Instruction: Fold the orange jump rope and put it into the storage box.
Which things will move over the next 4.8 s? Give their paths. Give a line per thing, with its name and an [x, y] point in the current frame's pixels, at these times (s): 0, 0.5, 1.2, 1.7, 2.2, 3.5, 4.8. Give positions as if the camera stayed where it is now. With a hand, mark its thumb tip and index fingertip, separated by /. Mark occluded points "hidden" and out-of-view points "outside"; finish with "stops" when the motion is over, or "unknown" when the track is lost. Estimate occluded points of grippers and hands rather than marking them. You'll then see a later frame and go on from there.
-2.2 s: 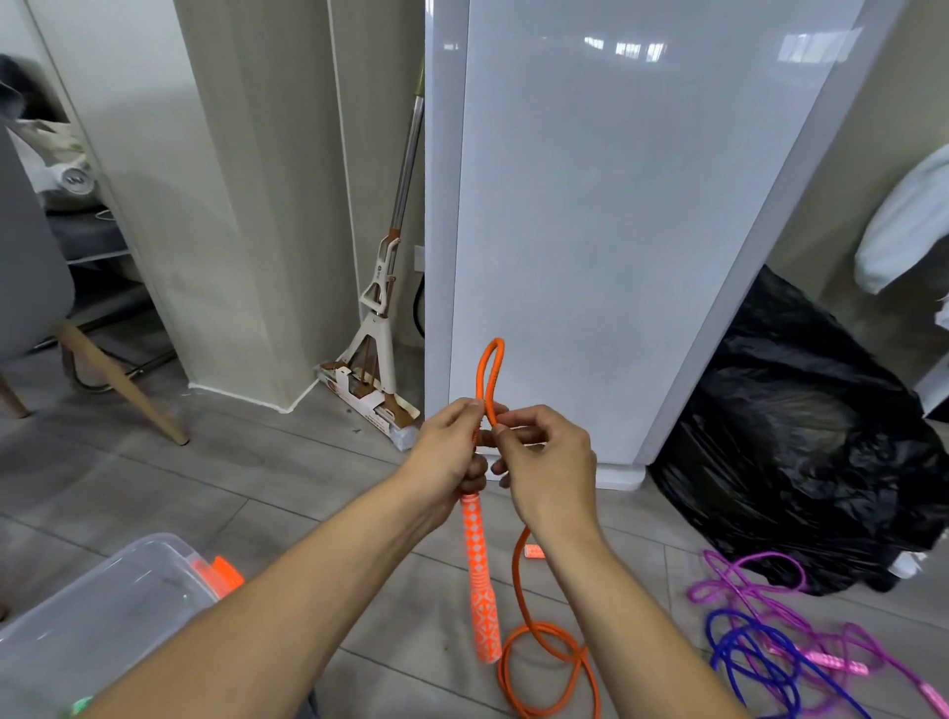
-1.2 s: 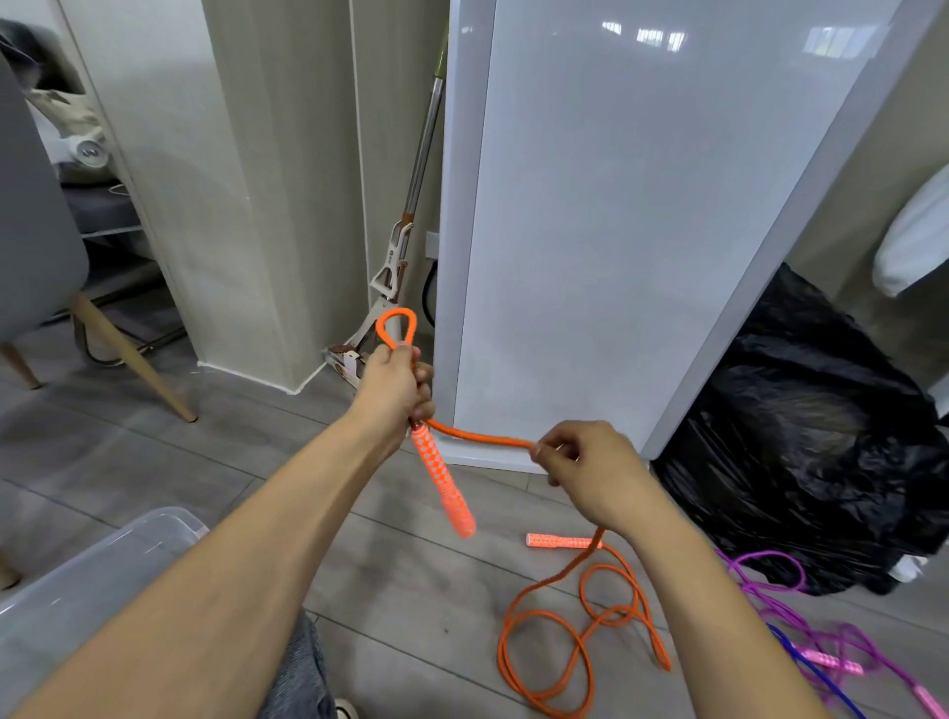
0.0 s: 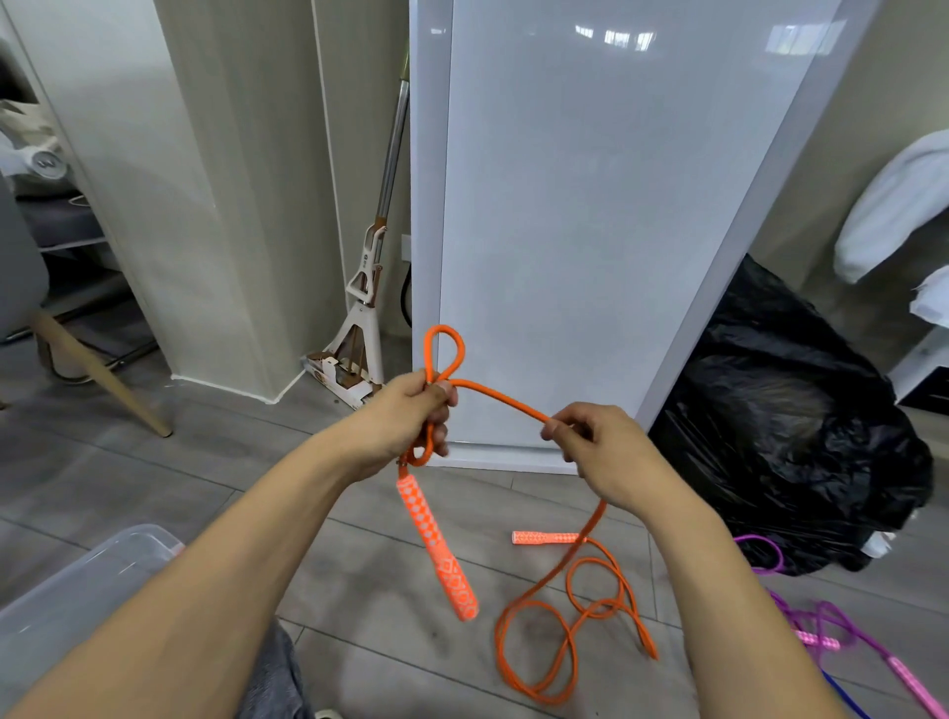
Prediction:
orange jump rope: [442, 408] [440, 405] [451, 413] [398, 409] [423, 405] [385, 382] [416, 394]
left hand: [444, 381]/[453, 402] [435, 381]/[454, 397] [454, 388]/[471, 400] [383, 370]/[388, 365] [428, 373]/[442, 385] [388, 372]/[399, 376] [417, 367]/[426, 369]
right hand: [551, 421]/[543, 438] [550, 403]/[523, 408] [476, 421]/[455, 410] [472, 461]/[450, 462] [526, 419]/[521, 436] [581, 401]/[580, 409] [491, 418]/[484, 421]

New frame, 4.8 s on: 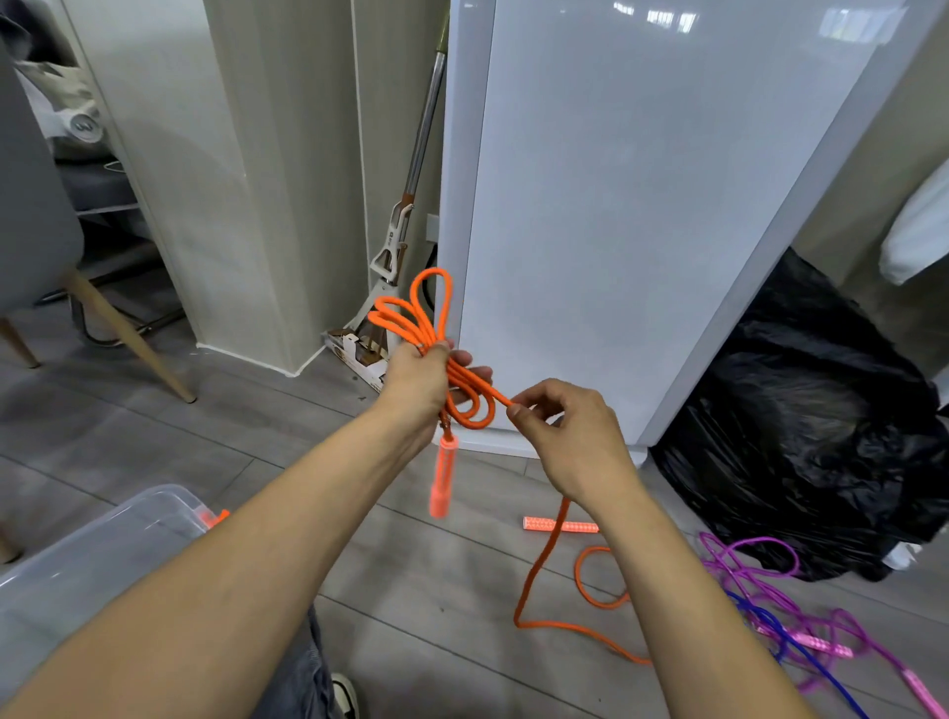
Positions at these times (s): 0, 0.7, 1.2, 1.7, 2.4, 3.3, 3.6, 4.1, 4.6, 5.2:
orange jump rope: [442, 371] [456, 371] [506, 411] [421, 360] [477, 392] [458, 378] [397, 358] [462, 368] [510, 401] [422, 361]
left hand: [443, 344]/[453, 346] [466, 351]/[474, 360] [525, 402]/[522, 415] [415, 340]/[425, 353] [483, 369]/[495, 376] [450, 350]/[459, 349] [385, 328]/[392, 328] [477, 356]/[492, 359] [528, 400]/[536, 408] [430, 352]/[444, 362]
right hand: [517, 399]/[510, 401] [551, 394]/[548, 407] [532, 394]/[540, 404] [580, 399]/[572, 398] [553, 386]/[550, 371] [513, 405]/[505, 410] [529, 449]/[513, 464] [540, 403]/[531, 417] [538, 398]/[549, 391] [581, 394]/[577, 393]

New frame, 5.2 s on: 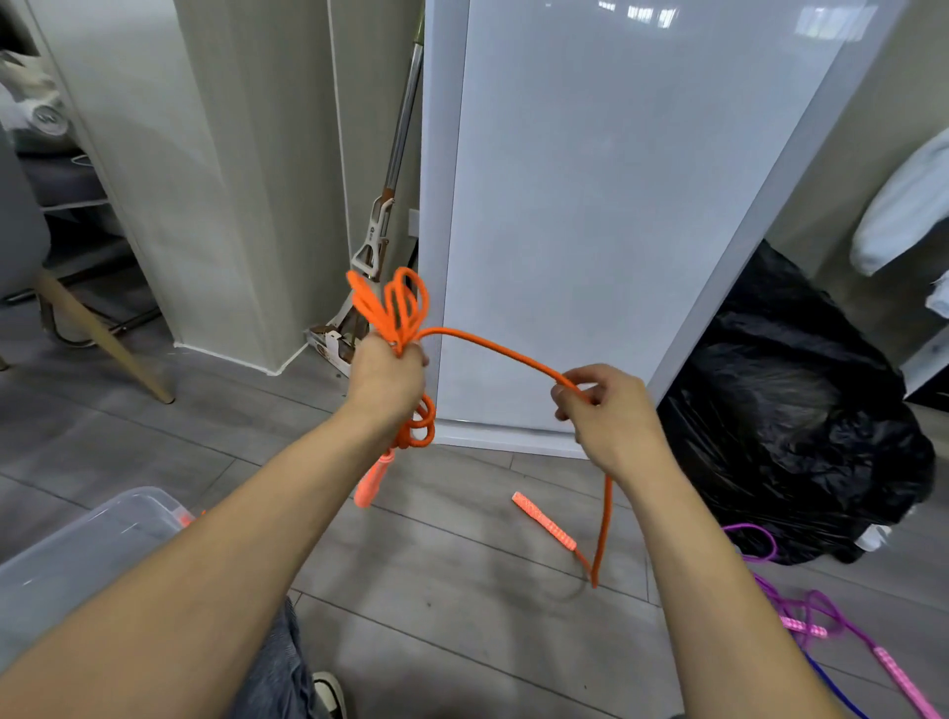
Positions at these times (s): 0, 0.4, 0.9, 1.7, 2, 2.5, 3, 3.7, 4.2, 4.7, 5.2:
orange jump rope: [400, 356] [433, 376] [465, 394] [383, 346] [422, 344] [483, 399] [468, 444] [514, 385] [473, 407] [511, 389] [487, 420]
left hand: [409, 347]/[423, 356] [437, 349]/[447, 352] [479, 368]/[487, 378] [392, 315]/[397, 323] [439, 337]/[442, 349] [506, 407]/[513, 406] [453, 447]/[452, 435] [504, 368]/[516, 382] [483, 409]/[479, 395] [488, 365]/[506, 367] [485, 403]/[482, 398]
right hand: [560, 385]/[556, 385] [564, 361]/[558, 368] [508, 382]/[501, 375] [513, 440]/[510, 465] [538, 400]/[546, 419] [521, 385]/[509, 396] [490, 432]/[485, 433] [550, 400]/[534, 407] [515, 421]/[505, 426] [537, 403]/[524, 409] [512, 429]/[498, 446]

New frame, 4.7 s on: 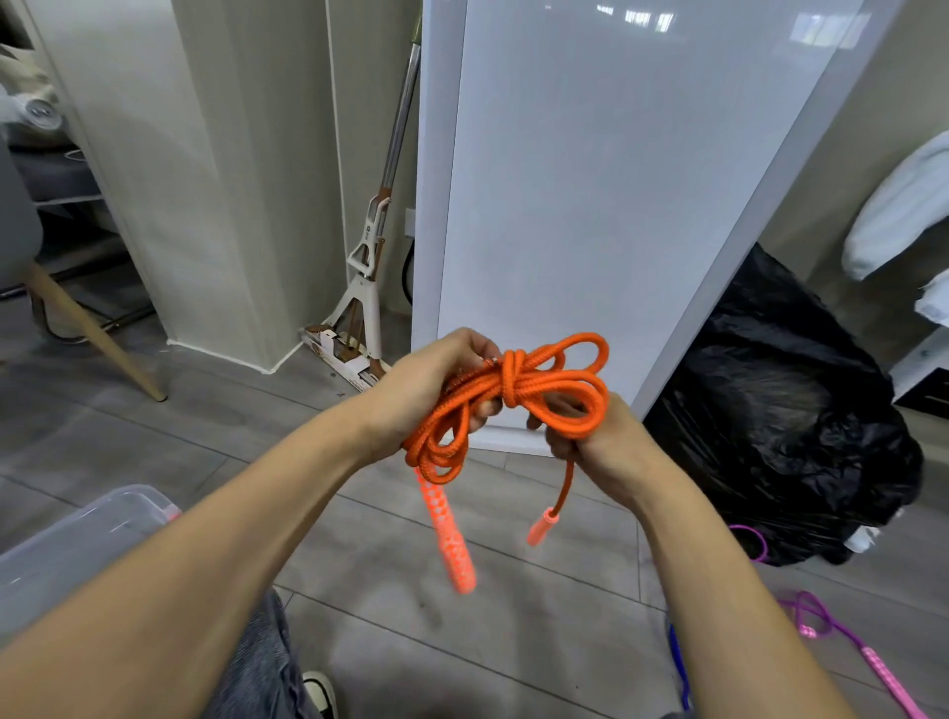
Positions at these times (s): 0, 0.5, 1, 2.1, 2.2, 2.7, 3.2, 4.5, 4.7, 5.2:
orange jump rope: [504, 388] [480, 419] [492, 385] [472, 349] [470, 350] [448, 340] [462, 344] [481, 363] [477, 362] [441, 346]
left hand: [482, 364]/[499, 367] [478, 403]/[475, 397] [489, 348]/[494, 380] [473, 341]/[490, 355] [473, 341]/[487, 355] [455, 329]/[466, 341] [469, 336]/[477, 351] [484, 360]/[494, 375] [483, 361]/[491, 372] [452, 318]/[463, 332]
right hand: [530, 402]/[517, 409] [505, 428]/[490, 445] [530, 393]/[524, 416] [575, 321]/[567, 337] [576, 322]/[569, 338] [547, 334]/[541, 355] [570, 333]/[567, 345] [598, 364]/[586, 369] [590, 371]/[583, 377] [527, 343]/[529, 362]

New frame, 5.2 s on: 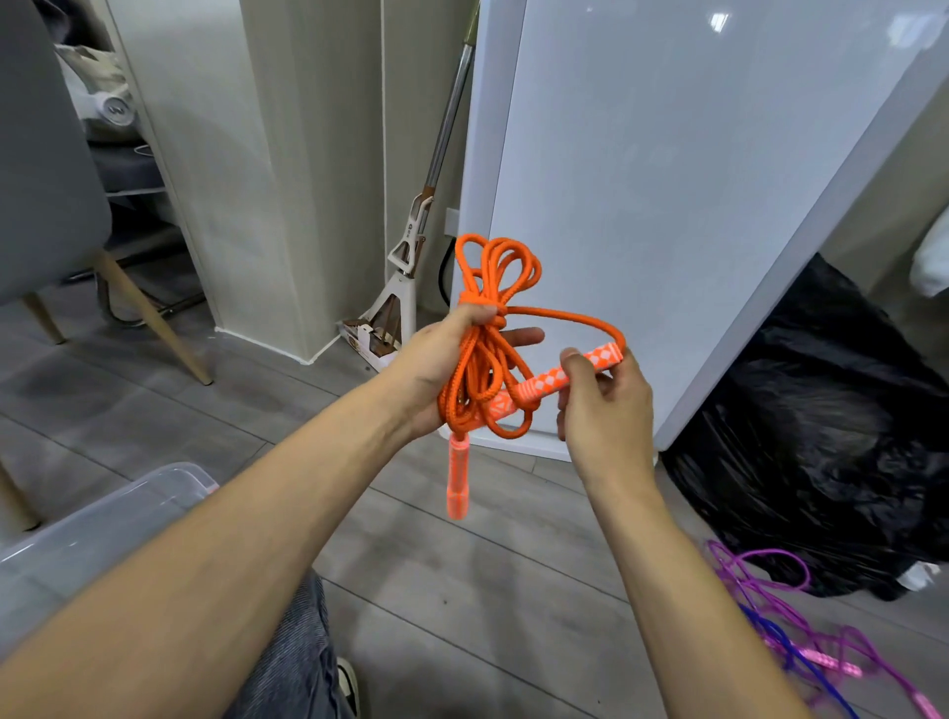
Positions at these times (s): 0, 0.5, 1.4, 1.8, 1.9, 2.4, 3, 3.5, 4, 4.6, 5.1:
orange jump rope: [486, 344] [493, 340] [509, 353] [473, 325] [467, 321] [426, 318] [375, 360] [372, 348] [496, 393] [379, 404] [162, 484]
left hand: [499, 317]/[509, 332] [498, 310]/[517, 327] [529, 344]/[527, 337] [488, 305]/[486, 307] [481, 300]/[481, 305] [436, 280]/[451, 293] [364, 303]/[372, 331] [376, 294]/[369, 316] [510, 392]/[507, 360] [400, 456]/[402, 391] [220, 518]/[228, 463]
right hand: [575, 345]/[575, 365] [603, 347]/[591, 361] [539, 374]/[530, 389] [480, 406]/[512, 376] [459, 413]/[495, 387] [446, 490]/[465, 431] [452, 466]/[472, 483] [520, 488]/[536, 491] [568, 423]/[562, 400] [468, 416]/[467, 381] [309, 494]/[276, 446]

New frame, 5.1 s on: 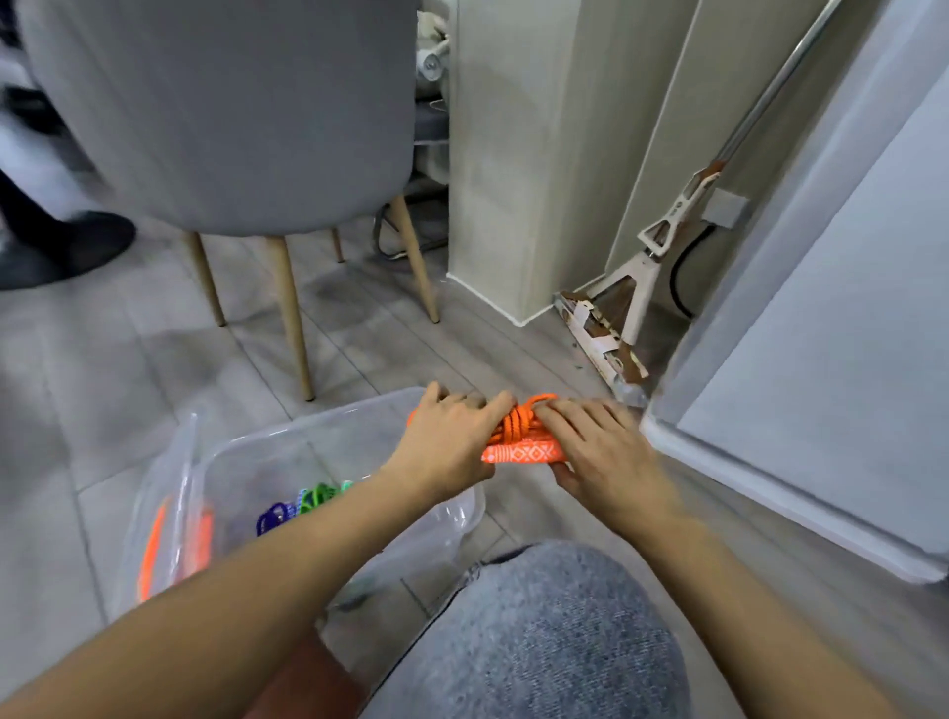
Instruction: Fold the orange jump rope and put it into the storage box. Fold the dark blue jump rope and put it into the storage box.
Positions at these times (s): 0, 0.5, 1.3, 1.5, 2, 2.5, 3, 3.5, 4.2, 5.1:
orange jump rope: [516, 433] [383, 457] [384, 482] [384, 488] [340, 497] [339, 486] [339, 486] hidden hidden hidden
left hand: [483, 462]/[498, 413] [383, 500]/[372, 467] [430, 531]/[439, 494] [421, 540]/[429, 527] [374, 541]/[372, 522] [423, 469]/[425, 452] [562, 409]/[575, 376] [868, 469]/[894, 424] outside outside
right hand: [559, 468]/[543, 412] [438, 478]/[408, 447] [455, 484]/[445, 453] [458, 484]/[448, 453] [457, 481]/[448, 450] [478, 465]/[474, 431] [617, 449]/[620, 400] [914, 516]/[940, 435] outside outside

